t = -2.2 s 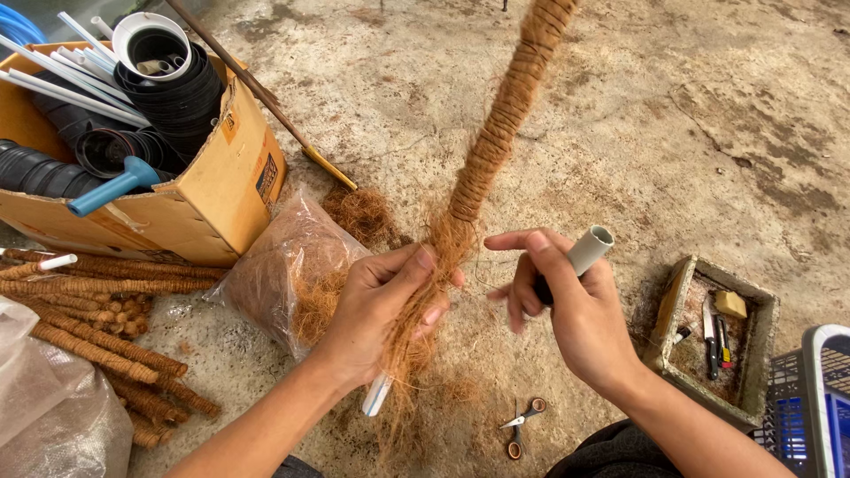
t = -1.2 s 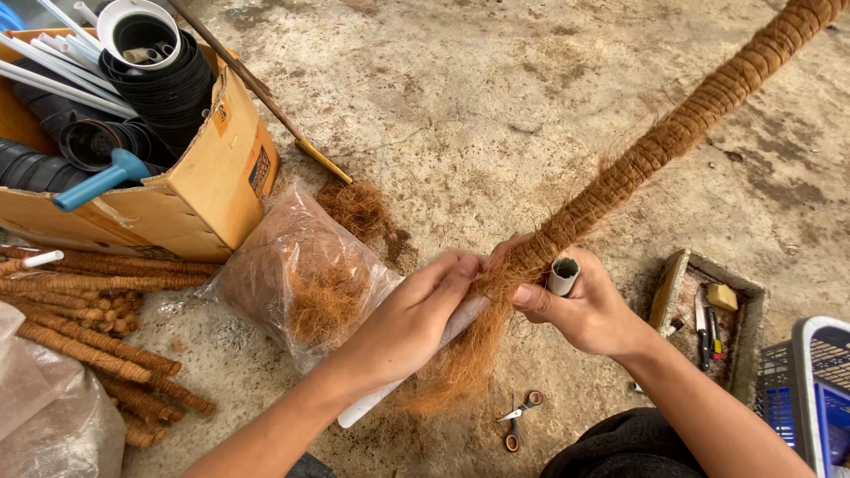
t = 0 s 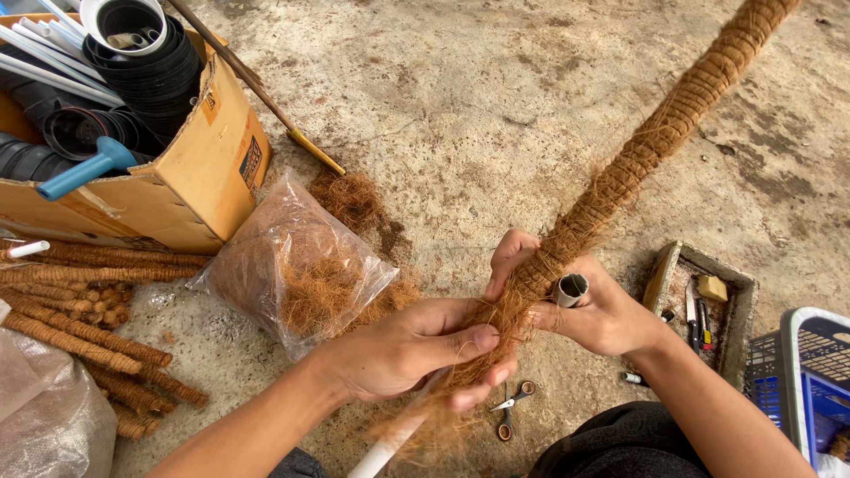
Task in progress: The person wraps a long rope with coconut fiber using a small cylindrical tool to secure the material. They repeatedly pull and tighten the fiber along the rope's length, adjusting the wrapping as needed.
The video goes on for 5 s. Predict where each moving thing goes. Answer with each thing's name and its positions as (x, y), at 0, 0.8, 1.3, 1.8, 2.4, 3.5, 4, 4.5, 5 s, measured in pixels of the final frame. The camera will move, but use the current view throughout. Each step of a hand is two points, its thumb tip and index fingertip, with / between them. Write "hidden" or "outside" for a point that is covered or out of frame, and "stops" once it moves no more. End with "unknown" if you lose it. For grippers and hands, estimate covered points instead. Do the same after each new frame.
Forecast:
coconut-fiber-wrapped pole: (584, 223) (582, 217) (572, 195) (608, 196) (603, 189) (541, 210) (534, 214) (515, 211) (507, 217)
small gray tube thread spool: (568, 293) (565, 286) (543, 286) (565, 291) (541, 278) (553, 269) (552, 262) (550, 265) (544, 271)
left hand: (489, 336)/(497, 362) (489, 303)/(510, 331) (480, 302)/(501, 330) (500, 315)/(509, 334) (482, 293)/(463, 255) (479, 298)/(514, 327) (483, 282)/(508, 314) (469, 291)/(497, 322) (469, 288)/(475, 334)
right hand: (522, 318)/(499, 306) (521, 314)/(494, 304) (492, 299)/(490, 286) (518, 305)/(494, 293) (487, 275)/(473, 276) (499, 285)/(522, 318) (497, 270)/(508, 303) (505, 261)/(521, 305) (485, 280)/(510, 311)

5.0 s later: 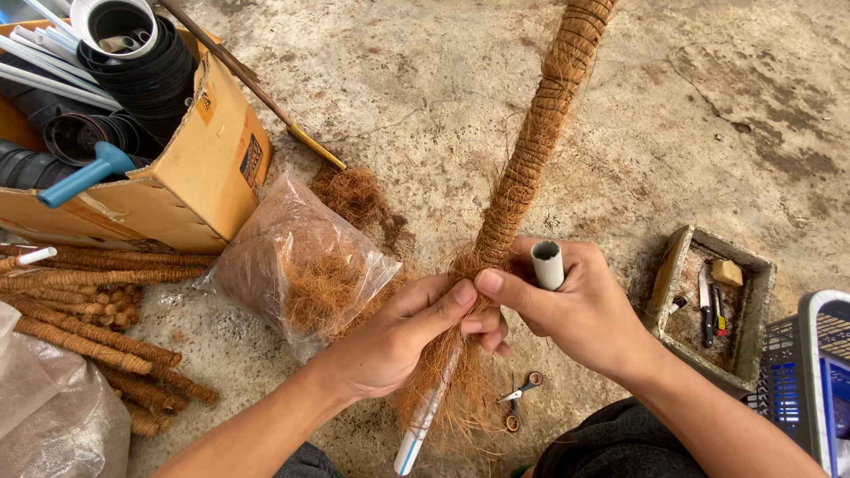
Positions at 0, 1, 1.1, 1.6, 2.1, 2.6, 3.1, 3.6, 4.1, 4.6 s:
coconut-fiber-wrapped pole: (509, 212) (514, 210) (539, 211) (602, 210) (628, 229) (608, 198) (582, 194) (593, 193) (560, 194) (555, 195)
small gray tube thread spool: (549, 268) (564, 263) (549, 271) (592, 257) (629, 270) (604, 243) (570, 246) (540, 270) (536, 253) (540, 254)
left hand: (469, 288)/(477, 334) (483, 280)/(512, 304) (489, 296)/(516, 259) (489, 297)/(491, 319) (511, 305)/(531, 274) (500, 294)/(509, 266) (475, 280)/(483, 262) (515, 295)/(480, 218) (477, 270)/(479, 251) (483, 278)/(483, 318)
right hand: (487, 279)/(514, 310) (497, 269)/(537, 296) (492, 287)/(512, 296) (534, 247)/(531, 267) (562, 254)/(550, 247) (546, 240)/(531, 240) (517, 245)/(550, 284) (488, 271)/(502, 293) (489, 263)/(507, 284) (488, 269)/(517, 292)

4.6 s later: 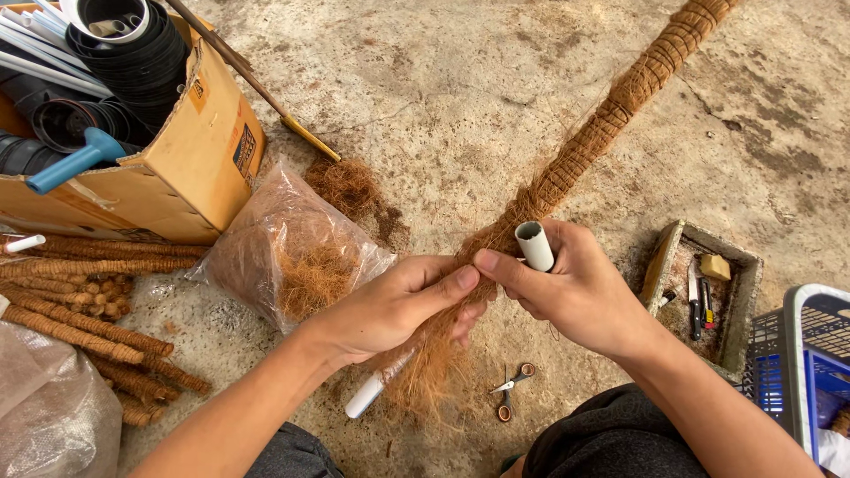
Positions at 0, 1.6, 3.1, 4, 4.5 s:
coconut-fiber-wrapped pole: (551, 189) (366, 163) (417, 215) (547, 451) (519, 422)
small gray tube thread spool: (535, 248) (585, 304) hidden (514, 73) (665, 234)
left hand: (478, 272)/(478, 312) (365, 217)/(399, 241) (402, 246)/(390, 242) (462, 387)/(473, 374) (460, 366)/(462, 363)
right hand: (484, 262)/(512, 286) (539, 309)/(525, 304) outside (488, 72)/(414, 69) (659, 223)/(623, 219)

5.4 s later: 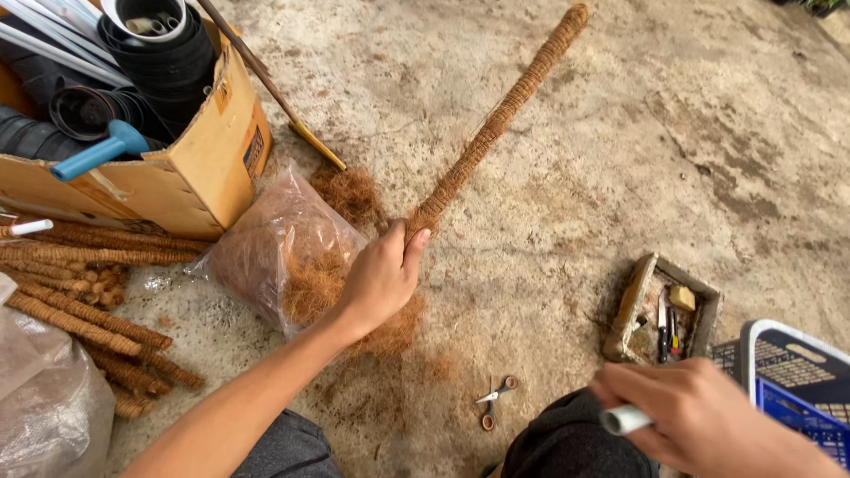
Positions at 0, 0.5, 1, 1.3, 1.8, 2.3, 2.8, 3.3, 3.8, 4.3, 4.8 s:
coconut-fiber-wrapped pole: (452, 183) (509, 306) (574, 419) (564, 447) (459, 208) (433, 213) (416, 215) (482, 228) (574, 365) (577, 436) (590, 431)
small gray tube thread spool: (628, 420) (637, 315) (582, 152) (628, 241) (621, 383) (682, 430) outside outside (486, 304) (603, 225) (609, 226)
left hand: (423, 239)/(417, 258) (474, 328)/(458, 326) (493, 410)/(485, 376) (490, 433)/(487, 388) (437, 264)/(442, 285) (414, 258)/(442, 276) (387, 254)/(398, 297) (460, 281)/(445, 303) (522, 391)/(507, 376) (503, 405)/(481, 375) (513, 404)/(495, 385)
right hand: (612, 401)/(615, 409) (641, 292)/(631, 269) (571, 169)/(582, 153) (603, 253)/(611, 258) (597, 380)/(600, 390) (636, 406)/(657, 427) (692, 428)/outside outside/(602, 453) (541, 222)/(543, 220) (580, 243)/(587, 218) (586, 237)/(594, 243)

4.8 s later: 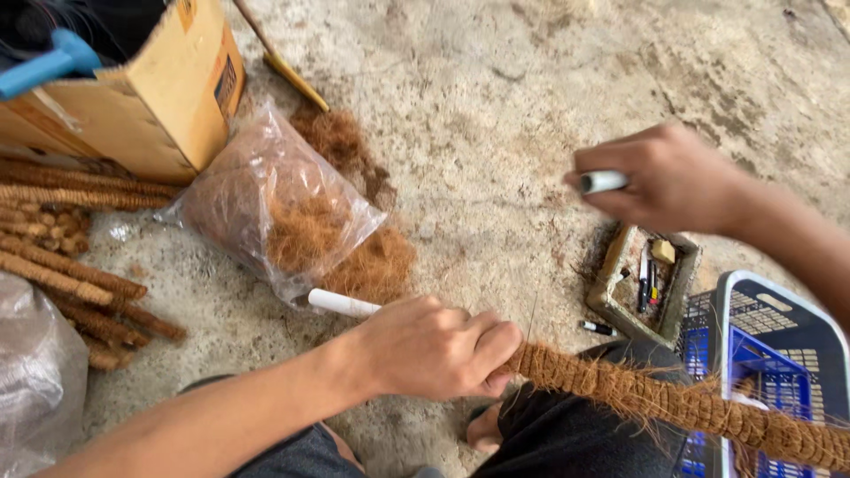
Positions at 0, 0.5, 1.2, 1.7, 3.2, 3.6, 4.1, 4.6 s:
coconut-fiber-wrapped pole: (584, 378) (436, 142) (548, 216) (583, 346) (471, 169) (478, 169) (512, 146) (526, 122)
small gray tube thread spool: (604, 182) (545, 327) (497, 427) (531, 277) (566, 312) (577, 316) (573, 314) (559, 317)
left hand: (509, 356)/(489, 339) (425, 206)/(417, 226) (477, 271)/(466, 260) (515, 342)/(505, 328) (463, 246)/(474, 240) (443, 259)/(449, 259) (460, 241)/(470, 263) (459, 234)/(463, 238)
right hand: (581, 192)/(588, 200) (524, 308)/(530, 317) (530, 372)/(537, 365) (538, 300)/(518, 269) (531, 288)/(549, 320) (542, 291)/(569, 317) (538, 291)/(554, 315) (524, 297)/(543, 311)

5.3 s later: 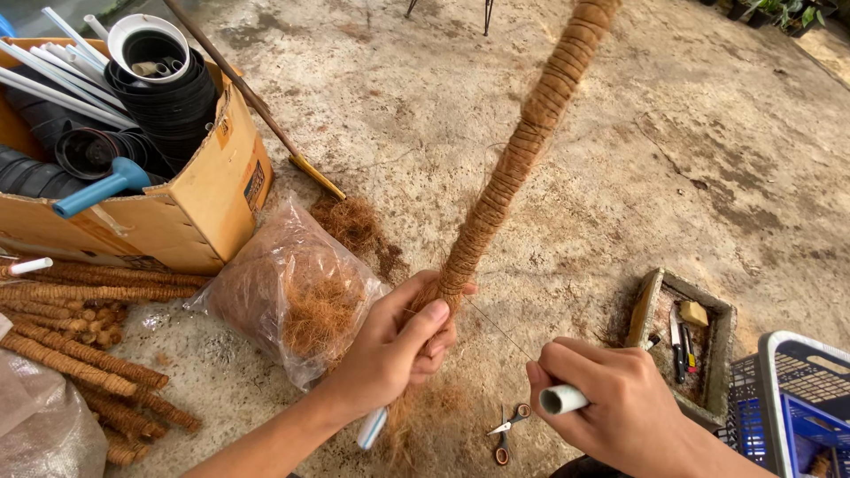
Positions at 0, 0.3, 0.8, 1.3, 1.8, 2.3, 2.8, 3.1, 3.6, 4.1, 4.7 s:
coconut-fiber-wrapped pole: (489, 212) (567, 237) (551, 374) (583, 449) (562, 282) (469, 236) (549, 250) (552, 255) (550, 260) (554, 254) (564, 249)
small gray tube thread spool: (564, 398) (525, 445) (519, 332) (554, 348) (584, 361) (626, 395) (553, 303) (583, 293) (583, 295) (577, 298) (589, 299)
left hand: (448, 314)/(471, 301) (477, 327)/(478, 322) (503, 392)/(495, 366) (511, 427)/(497, 389) (501, 362)/(517, 351) (455, 290)/(473, 302) (484, 332)/(506, 340) (467, 338)/(489, 302) (479, 405)/(497, 393) (500, 372)/(489, 352) (496, 375)/(502, 336)
right hand: (534, 373)/(557, 390) (515, 430)/(535, 412) (510, 354)/(524, 347) (531, 375)/(555, 391) (537, 342)/(524, 363) (569, 343)/(563, 333) (514, 311)/(530, 345) (544, 297)/(582, 339) (545, 299)/(572, 335) (539, 301)/(548, 321) (542, 284)/(552, 321)

